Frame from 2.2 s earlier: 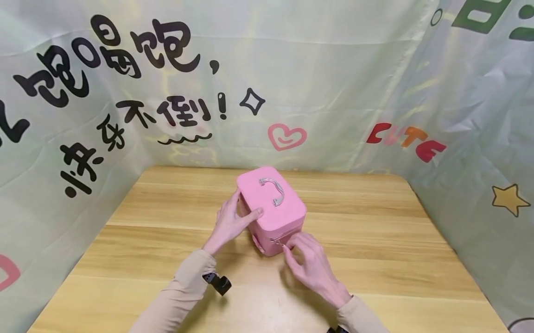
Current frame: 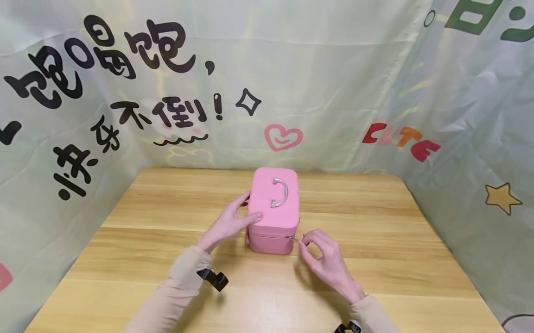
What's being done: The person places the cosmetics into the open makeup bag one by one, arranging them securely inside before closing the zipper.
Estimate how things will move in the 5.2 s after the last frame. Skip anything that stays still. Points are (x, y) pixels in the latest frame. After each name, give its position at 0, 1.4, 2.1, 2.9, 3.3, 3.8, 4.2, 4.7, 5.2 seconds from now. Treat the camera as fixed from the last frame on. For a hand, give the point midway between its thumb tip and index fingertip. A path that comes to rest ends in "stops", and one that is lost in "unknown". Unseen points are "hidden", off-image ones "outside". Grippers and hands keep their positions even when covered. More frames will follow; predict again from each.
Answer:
right hand: (306, 248) (281, 250) (288, 249) (301, 239) (302, 237) (302, 238) (302, 226) (299, 221) (297, 221)

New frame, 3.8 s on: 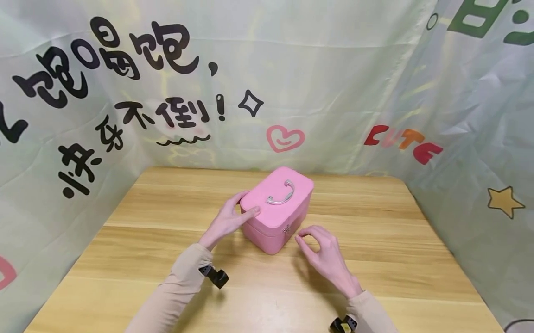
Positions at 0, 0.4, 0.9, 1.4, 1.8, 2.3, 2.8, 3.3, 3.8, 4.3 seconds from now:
left hand: (260, 200) (259, 200) (260, 202) (255, 202) (254, 206) (255, 210) (251, 205) (252, 199) (247, 193) (240, 196)
right hand: (303, 239) (303, 227) (300, 222) (298, 222) (298, 219) (303, 216) (309, 216) (310, 216) (316, 216) (320, 213)

